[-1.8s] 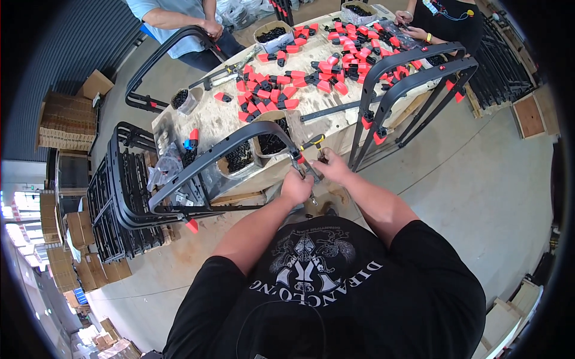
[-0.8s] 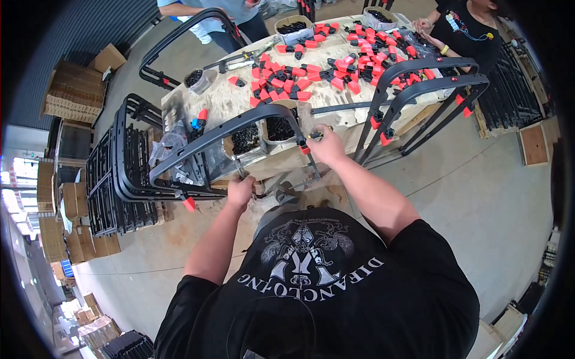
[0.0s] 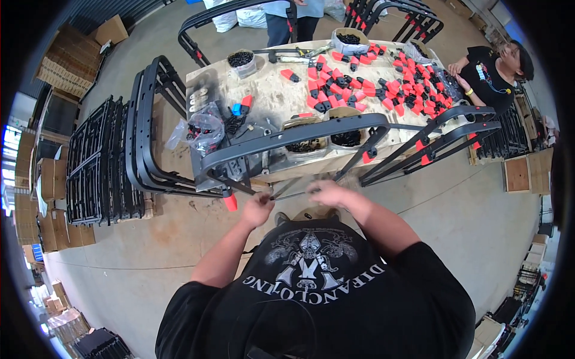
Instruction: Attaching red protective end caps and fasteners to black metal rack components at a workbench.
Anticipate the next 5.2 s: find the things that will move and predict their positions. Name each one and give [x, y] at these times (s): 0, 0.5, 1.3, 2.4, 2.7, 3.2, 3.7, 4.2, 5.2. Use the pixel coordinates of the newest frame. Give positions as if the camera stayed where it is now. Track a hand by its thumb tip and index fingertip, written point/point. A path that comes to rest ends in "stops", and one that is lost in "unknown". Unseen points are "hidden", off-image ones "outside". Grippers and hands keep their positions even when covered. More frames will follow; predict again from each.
black metal rack frame with red end caps: [292, 136] [292, 136] [298, 133] [301, 142] [303, 143] [305, 146] [301, 142] [302, 142] [294, 148]
small hammer with yellow and black head: [315, 189] [271, 158] [263, 150] stops
left hand: [271, 202]/[266, 196] [231, 235]/[229, 231] [240, 187]/[239, 189] [236, 191]/[236, 196] [236, 192]/[235, 197] [235, 193]/[234, 198] [234, 193]/[233, 197] [246, 199]/[232, 184] [202, 131]/[201, 133]
right hand: [311, 199]/[309, 192] [271, 177]/[271, 175] [357, 166]/[367, 167] [369, 152]/[371, 163] [377, 153]/[373, 164] [367, 160]/[372, 168] [358, 159]/[372, 151] [377, 100]/[386, 88] [350, 101]/[356, 102]

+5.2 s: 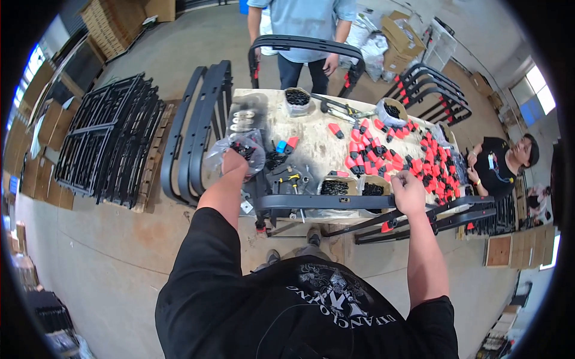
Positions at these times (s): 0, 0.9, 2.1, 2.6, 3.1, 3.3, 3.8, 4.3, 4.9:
black metal rack frame with red end caps: [328, 202] [328, 189] [331, 185] [331, 185] [331, 184] [331, 183] [327, 183] [339, 187] [328, 184]
left hand: [240, 154]/[238, 155] [336, 196]/[336, 186] [338, 201]/[338, 192] [338, 199]/[341, 193] [338, 199]/[337, 195] [338, 199]/[338, 195] [380, 205]/[375, 180] [381, 212]/[367, 189] [350, 184]/[346, 182]

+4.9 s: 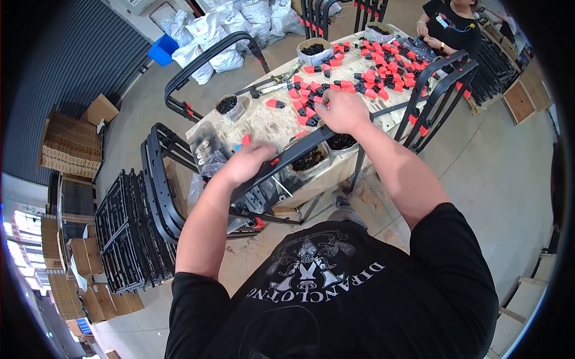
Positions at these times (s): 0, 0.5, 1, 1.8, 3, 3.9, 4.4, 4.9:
black metal rack frame with red end caps: [292, 153] [289, 156] [297, 150] [437, 153] [480, 87] [458, 96] stops
plain black metal rack frame: [148, 188] [148, 188] [148, 188] [148, 188] [148, 188] [148, 188] [147, 192] [139, 246]
left hand: [274, 147]/[277, 146] [272, 163]/[278, 157] [235, 186]/[232, 191] [328, 173]/[313, 182] [453, 95]/[444, 100] [209, 246]/[204, 249] [167, 219]/[168, 220] [174, 264]/[178, 269]
right hand: [320, 106]/[329, 107] [320, 106]/[328, 105] [325, 97]/[333, 99] [464, 130]/[458, 139] [464, 238]/[461, 241] [420, 193]/[420, 196] [377, 231]/[382, 229] [402, 248]/[406, 251]

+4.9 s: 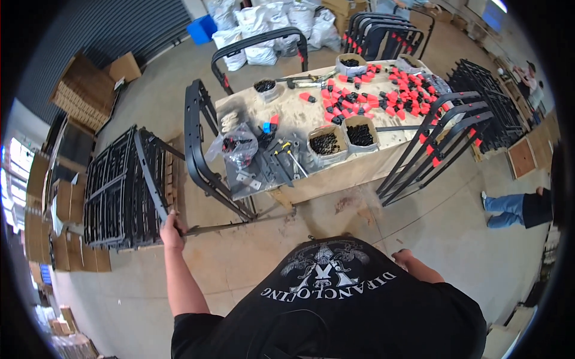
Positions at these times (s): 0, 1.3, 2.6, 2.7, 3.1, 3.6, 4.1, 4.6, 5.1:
plain black metal rack frame: [149, 175] [327, 221] [340, 160] [335, 152] [323, 135] [327, 129] stops
small black fasteners: hidden hidden hidden hidden hidden hidden hidden [349, 134] [373, 123]
left hand: [174, 210]/[176, 217] [224, 234]/[216, 234] [253, 173]/[257, 185] [255, 163]/[257, 178] [254, 145]/[254, 157] [242, 152]/[246, 161] [253, 229]/[251, 233] [297, 275]/[298, 280] [306, 196]/[303, 197]
right hand: [392, 255]/[395, 260] [360, 218]/[352, 211] [392, 145]/[392, 138] [389, 139]/[389, 131] [380, 123]/[378, 114] [387, 132]/[384, 127] [352, 146]/[350, 145] [351, 139]/[347, 137] [375, 118]/[373, 121]

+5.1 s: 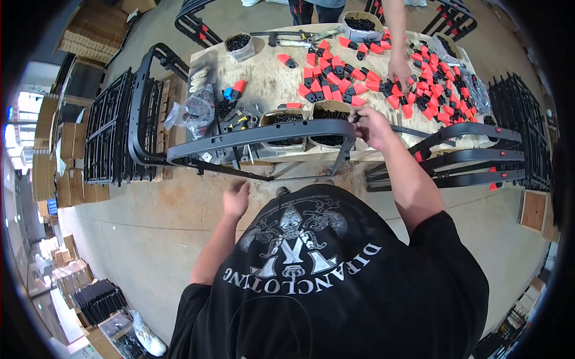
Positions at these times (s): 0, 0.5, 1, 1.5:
small black fasteners: [354, 118] [373, 227] [354, 255] [337, 207]
left hand: [248, 184]/[248, 183] [297, 130]/[296, 124] [302, 122]/[300, 123] [294, 141]/[296, 143]
right hand: [359, 112]/[354, 115] [378, 219]/[376, 216] [359, 252]/[357, 249] [340, 195]/[337, 195]

